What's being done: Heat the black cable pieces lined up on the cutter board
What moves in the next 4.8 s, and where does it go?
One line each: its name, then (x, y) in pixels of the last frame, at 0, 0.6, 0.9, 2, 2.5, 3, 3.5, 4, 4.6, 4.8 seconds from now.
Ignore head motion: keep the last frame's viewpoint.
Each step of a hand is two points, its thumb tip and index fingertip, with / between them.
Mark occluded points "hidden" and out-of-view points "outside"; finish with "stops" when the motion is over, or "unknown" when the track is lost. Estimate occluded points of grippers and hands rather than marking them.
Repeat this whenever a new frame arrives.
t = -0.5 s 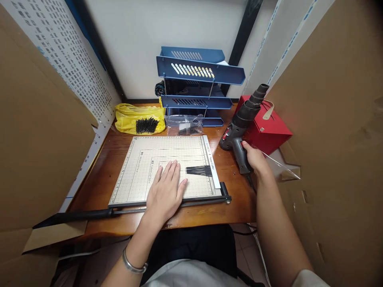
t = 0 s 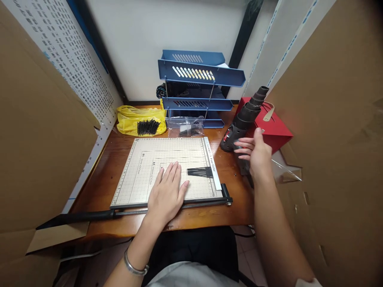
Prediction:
dark gray heat gun: (241, 128) (242, 123) (230, 123) hidden (288, 131) (287, 134) (286, 133) (283, 133) (284, 137) (284, 137)
left hand: (186, 181)/(180, 165) (187, 181)/(182, 165) (188, 182)/(181, 166) (191, 181)/(183, 164) (191, 182)/(182, 165) (191, 183)/(184, 165) (193, 185)/(187, 166) (193, 184)/(187, 166) (182, 178)/(180, 169) (181, 179)/(180, 168)
right hand: (257, 130)/(239, 140) (250, 123)/(232, 116) (243, 116)/(223, 112) unknown

